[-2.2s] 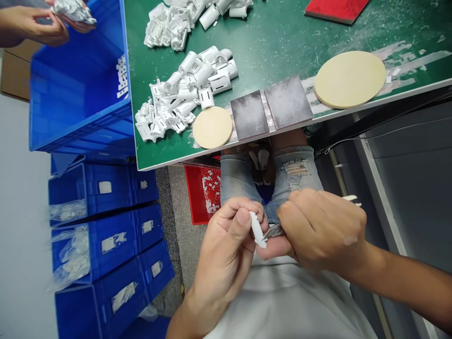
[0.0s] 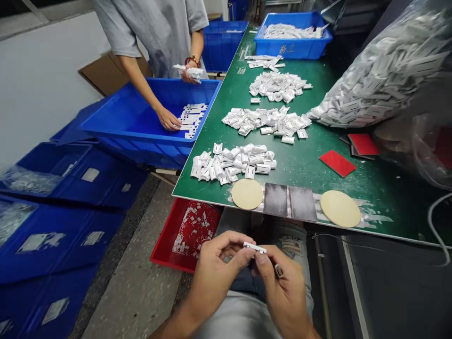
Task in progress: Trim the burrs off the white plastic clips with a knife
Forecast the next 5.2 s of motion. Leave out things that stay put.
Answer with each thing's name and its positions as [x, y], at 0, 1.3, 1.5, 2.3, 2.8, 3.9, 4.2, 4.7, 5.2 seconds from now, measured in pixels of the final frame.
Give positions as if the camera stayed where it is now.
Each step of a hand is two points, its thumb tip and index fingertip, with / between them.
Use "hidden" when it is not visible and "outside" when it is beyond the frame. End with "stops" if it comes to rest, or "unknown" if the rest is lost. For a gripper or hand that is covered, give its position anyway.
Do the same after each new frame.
utility knife with cream handle: [278, 270] [265, 270] [263, 268] [262, 268] [263, 281] [264, 272] [263, 274] [264, 284] [292, 270]
white plastic clip: [255, 248] [242, 254] [245, 259] [245, 260] [246, 260] [247, 264] [248, 263] [250, 265] [265, 150]
left hand: [254, 247]/[254, 243] [247, 246]/[250, 240] [250, 250]/[252, 244] [251, 250]/[253, 247] [252, 250]/[253, 247] [252, 250]/[254, 258] [252, 248]/[254, 256] [253, 249]/[256, 257] [260, 159]/[261, 154]
right hand: [258, 255]/[249, 257] [249, 285]/[268, 274] [244, 279]/[274, 276] [248, 269]/[275, 279] [251, 289]/[271, 289] [245, 287]/[273, 281] [246, 283]/[275, 285] [248, 286]/[274, 291] [311, 282]/[268, 257]

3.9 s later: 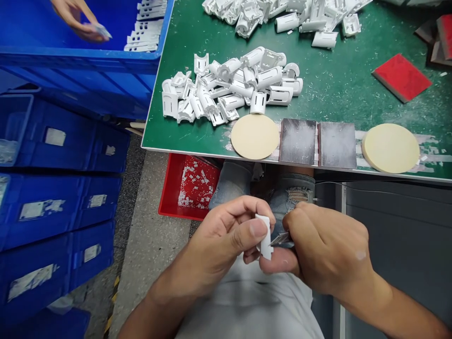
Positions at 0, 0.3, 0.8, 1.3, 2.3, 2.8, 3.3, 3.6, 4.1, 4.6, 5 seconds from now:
utility knife with cream handle: [284, 239] [284, 242] [284, 252] [330, 238] [343, 227] [244, 219] [264, 221] [278, 223] [276, 240] [276, 232] [276, 235]
white plastic clip: [264, 236] [265, 235] [268, 236] [296, 36] hidden hidden hidden hidden hidden hidden hidden
white plastic clip: [324, 40] [324, 40] [324, 40] [324, 40] [331, 182] [222, 212] [233, 212] [239, 212] [249, 227] [254, 232] [255, 230]
left hand: [270, 218]/[273, 226] [270, 216]/[272, 224] [272, 215]/[274, 223] [284, 60]/[283, 53] [347, 147]/[370, 136] [214, 209]/[224, 207] [165, 196]/[162, 187] [238, 215]/[239, 198] [256, 216]/[254, 210] [260, 220]/[255, 217] [259, 216]/[256, 214]
right hand: [262, 266]/[294, 245] [262, 260]/[296, 249] [265, 261]/[294, 254] [377, 262]/[288, 220] [340, 207]/[308, 197] [218, 216]/[214, 206] unknown

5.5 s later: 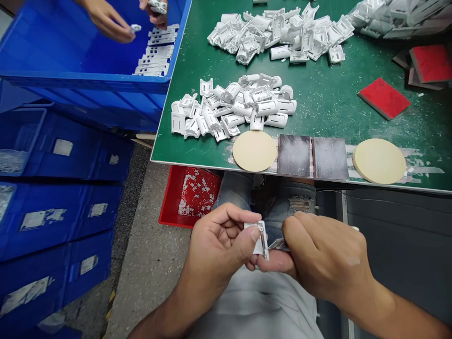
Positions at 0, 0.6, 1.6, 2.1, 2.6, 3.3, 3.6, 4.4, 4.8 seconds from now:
utility knife with cream handle: [280, 245] [280, 250] [269, 249] [268, 247] [273, 264] [332, 247] [357, 267] [241, 246] [234, 242]
white plastic clip: [258, 238] [260, 237] [252, 252] [252, 249] [250, 244] hidden hidden hidden hidden
white plastic clip: [336, 54] [336, 54] [336, 54] [336, 54] [336, 54] [336, 54] [311, 94] [229, 223] [216, 231]
left hand: [261, 226]/[257, 223] [264, 226]/[259, 224] [259, 220]/[274, 241] [256, 217]/[269, 241] [249, 210]/[260, 228] [334, 53]/[328, 40] [378, 50]/[374, 32] [215, 228]/[225, 230] [169, 213]/[168, 205]
right hand: [263, 260]/[296, 253] [261, 262]/[297, 257] [250, 274]/[277, 250] [251, 261]/[279, 250] [263, 277]/[279, 264] [323, 223]/[296, 215] [349, 253]/[312, 237] [228, 239]/[228, 247] [213, 240]/[220, 258]

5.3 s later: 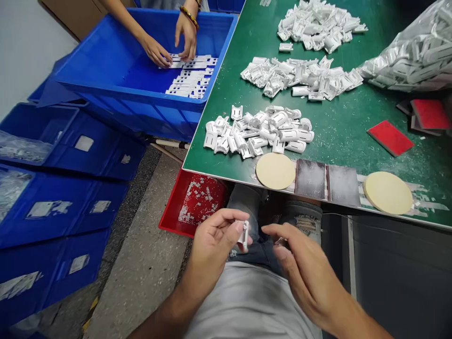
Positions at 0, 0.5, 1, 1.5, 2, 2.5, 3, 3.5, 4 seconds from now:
utility knife with cream handle: [280, 242] [280, 255] [280, 254] [286, 272] [290, 264] [280, 257] [280, 264] [315, 264] [343, 268]
white plastic clip: [243, 234] [263, 250] [262, 249] [262, 246] [263, 258] [264, 265] [265, 264] [243, 198] hidden
left hand: [242, 221]/[245, 218] [264, 233]/[264, 229] [263, 234]/[262, 230] [264, 233]/[264, 229] [267, 233]/[271, 242] [272, 240]/[276, 250] [271, 237]/[275, 249] [262, 178]/[263, 182] [315, 88]/[309, 84]
right hand: [275, 250]/[262, 236] [263, 265]/[293, 264] [265, 263]/[293, 266] [268, 280]/[289, 275] [275, 272]/[274, 259] [266, 280]/[291, 266] [266, 275]/[292, 270] [326, 292]/[297, 276] [339, 250]/[331, 266]

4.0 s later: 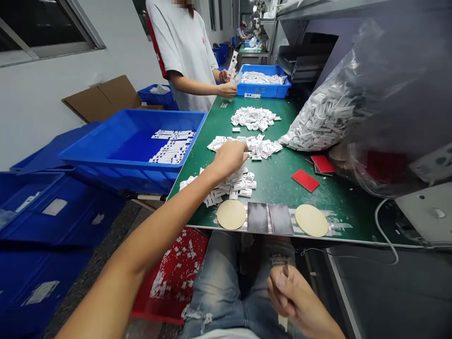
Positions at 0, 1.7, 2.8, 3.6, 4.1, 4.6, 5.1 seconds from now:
utility knife with cream handle: [284, 294] [211, 300] [246, 289] [242, 292] [245, 291] [237, 291] [237, 293]
white plastic clip: hidden [198, 299] [240, 300] [243, 300] [245, 311] stops
left hand: [250, 158]/[247, 154] [150, 275]/[145, 268] [229, 277]/[232, 266] [229, 273]/[232, 263] [224, 273]/[227, 272] [222, 270]/[228, 282] [222, 267]/[228, 279]
right hand: [274, 275]/[281, 298] [195, 292]/[195, 311] [224, 309]/[257, 294] [226, 304]/[257, 299] [230, 291]/[235, 317] [215, 313]/[248, 294] [217, 310]/[250, 299]

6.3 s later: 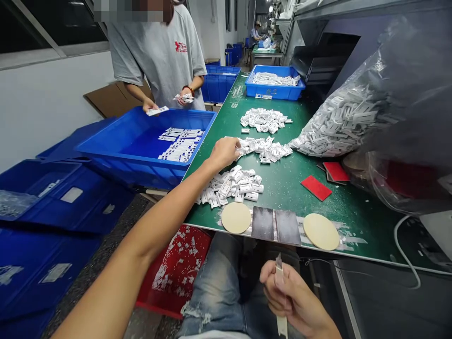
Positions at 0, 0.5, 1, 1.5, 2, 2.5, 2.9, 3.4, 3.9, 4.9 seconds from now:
utility knife with cream handle: [280, 294] [252, 286] [238, 306] [236, 286] [242, 297] [240, 295] [242, 310] [242, 285] [237, 293] [241, 304]
white plastic clip: hidden [233, 249] [217, 283] [216, 277] [222, 286] [224, 285] [225, 285] [226, 293] [221, 296] [227, 294]
left hand: [245, 146]/[242, 143] [235, 254]/[230, 250] [204, 281]/[212, 291] [212, 276]/[215, 261] [230, 278]/[227, 273] [230, 279]/[227, 272] [231, 276]/[227, 270] [225, 272]/[229, 273] [224, 274]/[227, 288] [229, 278]/[232, 291]
right hand: [274, 276]/[263, 281] [239, 265]/[233, 246] [220, 288]/[216, 291] [218, 275]/[217, 282] [221, 319]/[252, 302] [221, 314]/[253, 306] [222, 321]/[251, 316] [232, 286]/[234, 322] [219, 316]/[249, 306] [228, 316]/[250, 316]

